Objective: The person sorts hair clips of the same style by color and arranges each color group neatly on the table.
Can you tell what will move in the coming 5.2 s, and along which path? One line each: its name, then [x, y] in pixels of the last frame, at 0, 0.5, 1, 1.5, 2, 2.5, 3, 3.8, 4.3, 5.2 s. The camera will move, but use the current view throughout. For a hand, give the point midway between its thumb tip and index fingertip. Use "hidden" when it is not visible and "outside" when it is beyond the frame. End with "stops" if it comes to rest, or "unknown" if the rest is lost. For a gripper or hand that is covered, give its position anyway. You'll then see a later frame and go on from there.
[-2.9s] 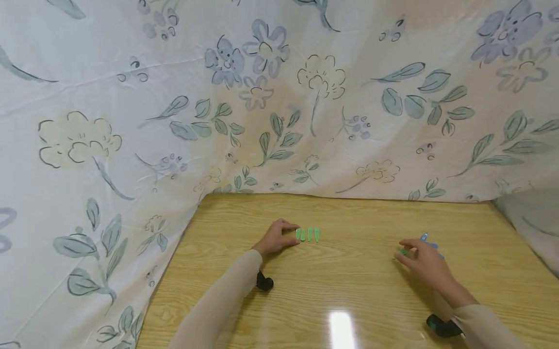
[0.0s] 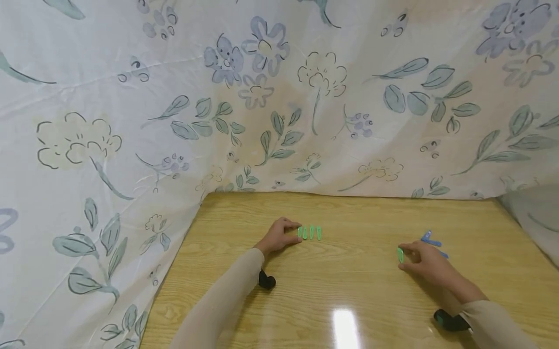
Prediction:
green hair clip: [401, 255] [390, 254] [368, 242] [348, 235] [330, 233] stops
left hand: [304, 233] [304, 234] [303, 235] [304, 234] [304, 234] [304, 234] [303, 234] [303, 234] [299, 222] [321, 225]
right hand: [401, 258] [390, 255] [369, 243] [349, 235] [331, 235] [328, 235] [327, 235] [329, 234] [339, 233] [395, 236]

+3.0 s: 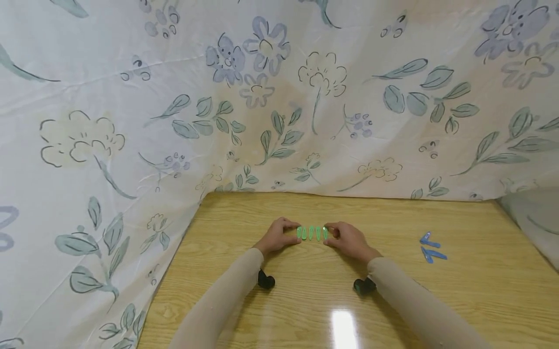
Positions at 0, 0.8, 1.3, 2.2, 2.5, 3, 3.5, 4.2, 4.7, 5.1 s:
blue hair clip: [439, 256] [439, 256] [439, 256] hidden hidden hidden [441, 255] [451, 254] stops
left hand: [303, 234] [302, 234] [299, 222] [320, 224] [335, 230] [350, 239] [365, 247] [399, 253] [428, 253] [434, 255]
right hand: [326, 235] [328, 233] [338, 232] [394, 235] [420, 243] [438, 251] [443, 258] [459, 260] [457, 256] [456, 257]

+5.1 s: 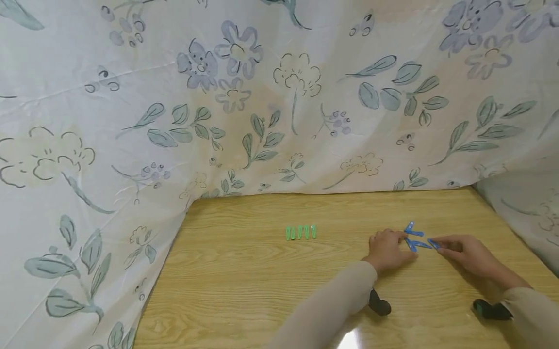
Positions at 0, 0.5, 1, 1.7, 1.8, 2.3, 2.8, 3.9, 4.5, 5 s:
blue hair clip: [411, 246] [411, 244] [410, 244] [409, 252] [408, 252] [405, 253] [405, 254] [412, 260] [403, 250] [374, 236]
left hand: [417, 246] [418, 243] [416, 243] [418, 254] [417, 254] [413, 256] [407, 251] [414, 260] [404, 251] [379, 237]

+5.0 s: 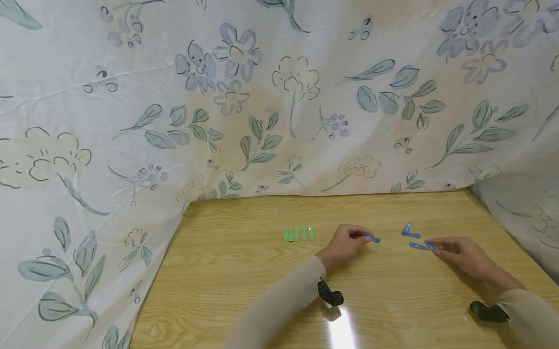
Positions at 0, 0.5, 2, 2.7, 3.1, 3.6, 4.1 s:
blue hair clip: [372, 238] [357, 240] [296, 252] [283, 255] stops
left hand: [376, 239] [362, 239] [302, 249] [289, 255] stops

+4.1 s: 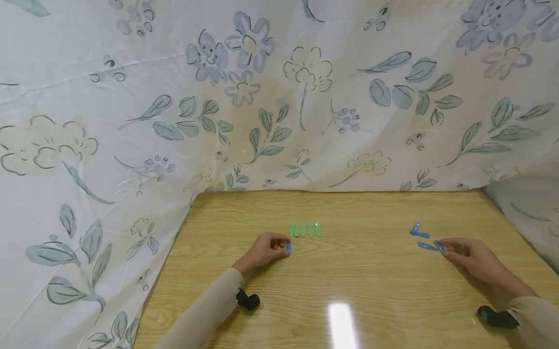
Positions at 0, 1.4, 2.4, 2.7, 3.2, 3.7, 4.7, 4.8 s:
blue hair clip: [439, 246] [442, 246] [406, 245] [385, 247] [357, 250] [331, 248] [300, 247] [299, 246]
right hand: [444, 248] [443, 248] [409, 244] [388, 246] [360, 248] [333, 247] [301, 246] [300, 245]

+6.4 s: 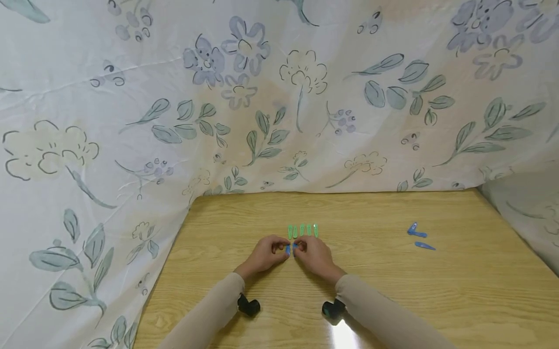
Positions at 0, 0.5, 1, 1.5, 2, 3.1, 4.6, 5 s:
blue hair clip: [425, 246] [425, 246] [425, 246] [425, 246] [425, 246] [424, 245] [387, 244] [374, 244]
right hand: [295, 248] [306, 247] [332, 243] [380, 239] [420, 242] [428, 247] [390, 247] [377, 248]

